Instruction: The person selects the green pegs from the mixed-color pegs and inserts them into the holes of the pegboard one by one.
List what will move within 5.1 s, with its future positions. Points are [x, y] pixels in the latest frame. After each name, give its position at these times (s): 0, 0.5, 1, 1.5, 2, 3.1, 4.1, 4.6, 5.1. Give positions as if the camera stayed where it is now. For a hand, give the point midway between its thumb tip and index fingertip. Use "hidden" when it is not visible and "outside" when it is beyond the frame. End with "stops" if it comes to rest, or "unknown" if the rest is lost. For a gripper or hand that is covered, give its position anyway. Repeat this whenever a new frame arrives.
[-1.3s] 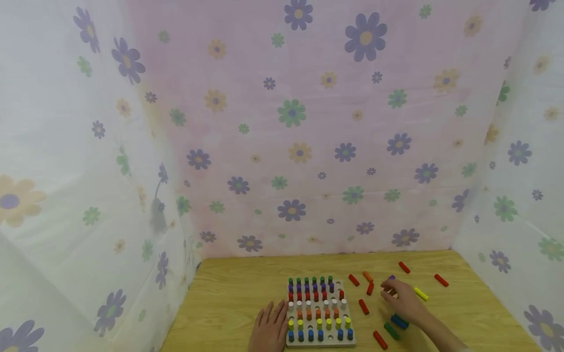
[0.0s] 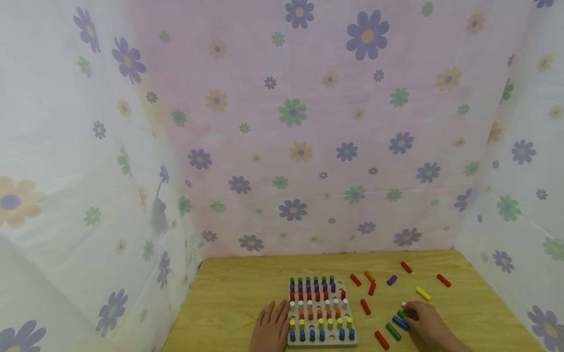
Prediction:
green peg: [403, 317] [403, 316] [393, 305] [377, 293] [359, 287] [345, 281] stops
right hand: [395, 318] [394, 317] [386, 308] [368, 297] [353, 290] [338, 280] [335, 279] stops

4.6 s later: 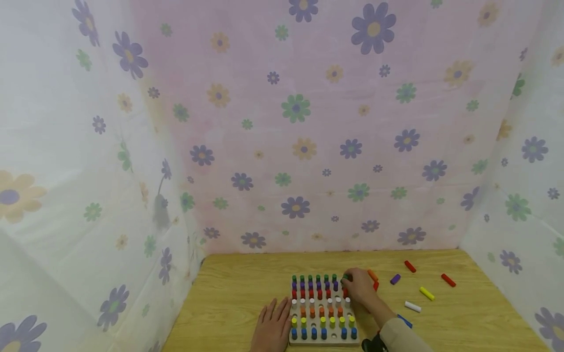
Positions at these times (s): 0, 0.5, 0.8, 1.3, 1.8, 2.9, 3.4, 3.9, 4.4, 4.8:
green peg: [396, 331] [396, 331] [396, 331] [396, 331] [396, 331] [394, 329] [392, 316] [376, 296] [356, 285] [351, 283]
right hand: [337, 279] [335, 279] [335, 280] [345, 281] [367, 297] [385, 331] [382, 319] [368, 300] [348, 287] [343, 283]

